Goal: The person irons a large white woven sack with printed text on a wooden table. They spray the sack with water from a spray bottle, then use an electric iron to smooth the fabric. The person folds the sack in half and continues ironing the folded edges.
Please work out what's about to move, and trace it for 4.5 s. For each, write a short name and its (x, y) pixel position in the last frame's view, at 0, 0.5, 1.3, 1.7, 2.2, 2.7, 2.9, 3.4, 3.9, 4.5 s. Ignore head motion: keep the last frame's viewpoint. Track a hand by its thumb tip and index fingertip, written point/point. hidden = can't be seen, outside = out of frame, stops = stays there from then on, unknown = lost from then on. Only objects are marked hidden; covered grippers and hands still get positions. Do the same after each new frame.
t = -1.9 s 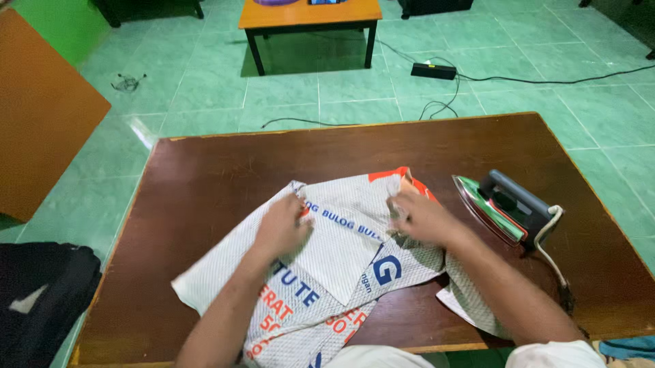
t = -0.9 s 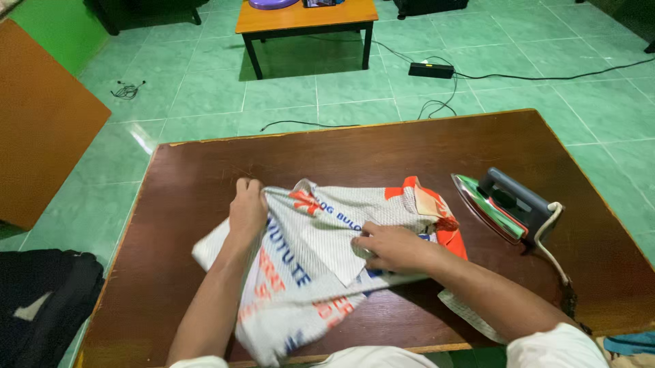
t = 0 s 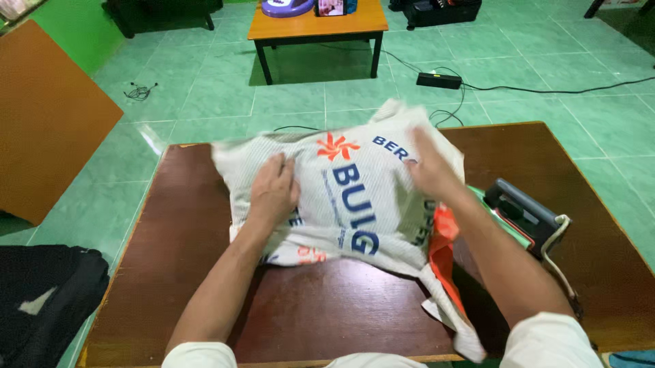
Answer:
white printed BULOG sack shirt: (348, 204) (359, 204) (351, 194) (352, 197) (350, 199) (345, 188) (346, 211) (344, 219) (344, 224) (342, 214)
left hand: (296, 184)/(291, 162) (257, 185)/(240, 166) (292, 223)/(288, 219) (270, 224)/(272, 215) (309, 261)/(307, 236) (266, 229)/(263, 218) (272, 281)/(273, 248) (265, 293)/(258, 289) (264, 231)/(249, 211) (288, 248)/(276, 220)
right hand: (406, 160)/(414, 130) (392, 231)/(392, 208) (428, 227)/(425, 221) (438, 241)/(420, 222) (445, 223)/(441, 214) (473, 210)/(463, 195) (480, 253)/(468, 243) (390, 215)/(390, 190) (405, 197)/(409, 176) (409, 267)/(413, 231)

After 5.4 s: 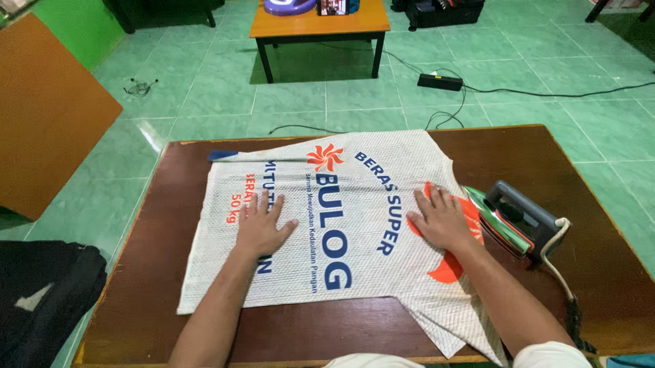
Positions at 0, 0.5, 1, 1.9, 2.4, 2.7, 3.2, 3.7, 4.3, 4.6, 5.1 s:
green and dark grey electric iron: (515, 221) (515, 221) (515, 221) (515, 221) (515, 221) (515, 221) (515, 221) (511, 222) (509, 208) (457, 198) (353, 230)
white spray bottle: hidden hidden hidden (519, 253) (584, 165) (423, 191) (317, 230) (254, 221) (206, 234) (195, 258) (135, 257)
left hand: (296, 220)/(279, 192) (323, 230)/(311, 198) (329, 232)/(319, 200) (420, 260)/(413, 240) (444, 238)/(445, 202) (435, 214)/(425, 158) (322, 205)/(325, 187) (277, 235)/(278, 216) (234, 236)/(237, 214) (230, 246)/(233, 220) (130, 229)/(122, 214)
right hand: (410, 215)/(418, 190) (418, 236)/(426, 210) outside (545, 233)/(552, 224) (603, 162)/(616, 127) (460, 185)/(446, 144) (461, 188)/(465, 149) (518, 214)/(530, 205) (537, 203)/(549, 192) (485, 193)/(487, 180) (365, 216)/(362, 204)

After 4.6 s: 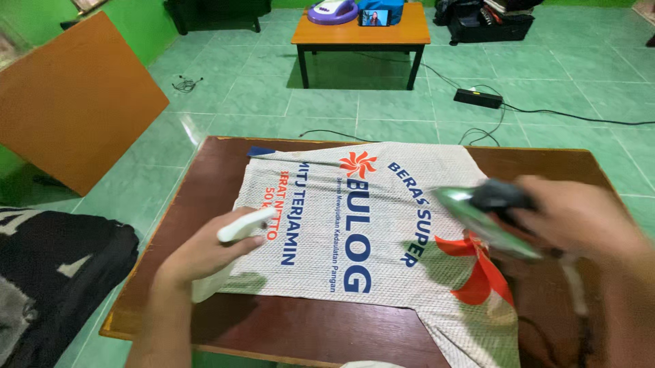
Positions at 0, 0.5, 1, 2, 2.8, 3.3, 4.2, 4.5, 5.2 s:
green and dark grey electric iron: (491, 217) (382, 239) (407, 263) (472, 236) (468, 228) (413, 250) (422, 268) (356, 270) (421, 269)
white spray bottle: (227, 250) (172, 244) stops
left hand: (262, 242)/(267, 218) (172, 217)/(166, 203) (175, 223)/(119, 208) (350, 256)/(342, 221) (358, 225)/(350, 196) (307, 224)/(296, 201) (272, 230)/(261, 207) stops
right hand: (521, 216)/(524, 202) (392, 228)/(389, 216) (397, 251)/(404, 242) (465, 217)/(479, 220) (461, 214)/(469, 211) (415, 245)/(411, 234) (412, 266)/(422, 258) (343, 271)/(349, 262) (409, 266)/(423, 258)

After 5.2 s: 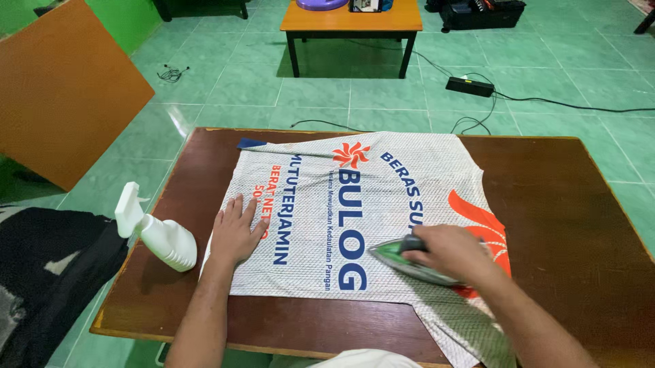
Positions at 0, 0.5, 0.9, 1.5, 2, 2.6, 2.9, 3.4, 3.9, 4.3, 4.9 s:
white printed BULOG sack shirt: (355, 220) (355, 220) (355, 220) (355, 220) (355, 220) (355, 220) (355, 220) (355, 220) (357, 215) (356, 217) (374, 227)
green and dark grey electric iron: (418, 260) (374, 228) (376, 209) (408, 208) (398, 193) (437, 193) (446, 209) (431, 239) (458, 206) (466, 216) (439, 232)
left hand: (267, 221)/(253, 198) (268, 220)/(254, 197) (267, 220)/(253, 197) (298, 202)/(290, 181) (298, 203)/(286, 180) (298, 203)/(287, 179) (298, 203)/(287, 179) (292, 203)/(283, 181) (287, 211)/(273, 188) (402, 276)/(406, 249) (476, 342)/(476, 314)
right hand: (404, 256)/(418, 248) (360, 222)/(374, 212) (358, 201)/(371, 191) (392, 203)/(405, 193) (382, 181)/(397, 177) (424, 176)/(439, 172) (432, 194)/(450, 192) (417, 231)/(435, 223) (445, 190)/(466, 189) (457, 193)/(473, 196) (427, 204)/(438, 208)

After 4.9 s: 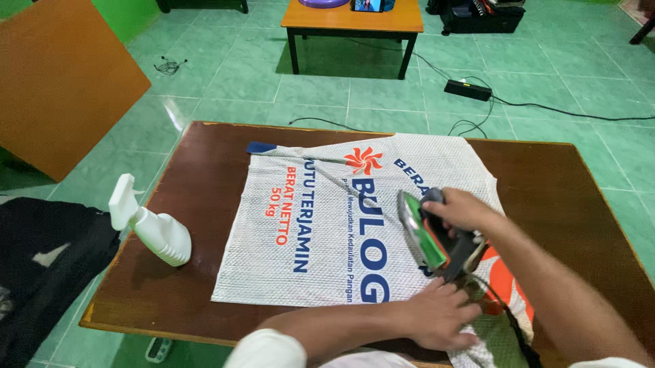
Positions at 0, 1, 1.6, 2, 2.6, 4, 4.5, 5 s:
green and dark grey electric iron: (435, 233) (412, 230) (403, 256) (340, 245) (368, 272) (396, 246) (405, 221) (400, 227)
left hand: (470, 342)/(470, 315) (297, 240)/(279, 208) (299, 202)/(287, 179) (294, 202)/(281, 178) (288, 201)/(278, 180) (285, 201)/(276, 180) (308, 203)/(298, 181) (307, 202)/(297, 180)
right hand: (424, 205)/(434, 210) (395, 206)/(409, 203) (391, 247)/(398, 232) (327, 245)/(334, 235) (361, 270)/(367, 260) (388, 232)/(395, 229) (394, 203)/(411, 199) (388, 208)/(401, 206)

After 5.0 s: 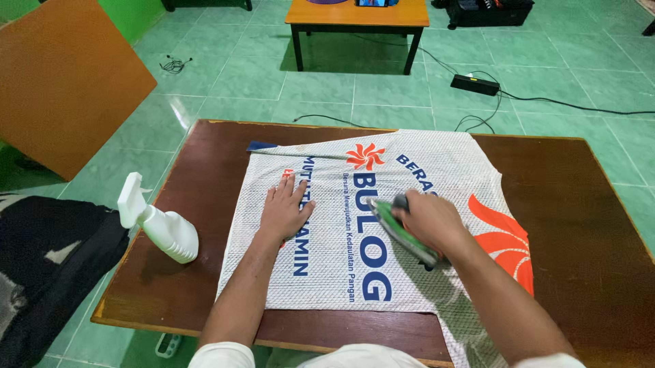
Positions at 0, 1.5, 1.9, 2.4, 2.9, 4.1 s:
green and dark grey electric iron: (407, 230) (378, 269) (352, 233) (345, 255) (302, 292) (464, 232)
left hand: (314, 203)/(304, 181) (289, 199)/(279, 178) (290, 221)/(279, 197) (268, 206)/(263, 190) (253, 198)/(256, 185) (287, 222)/(274, 197)
right hand: (395, 211)/(408, 208) (365, 261)/(378, 249) (338, 222)/(351, 215) (330, 247)/(340, 240) (287, 295)/(297, 276) (455, 208)/(469, 205)

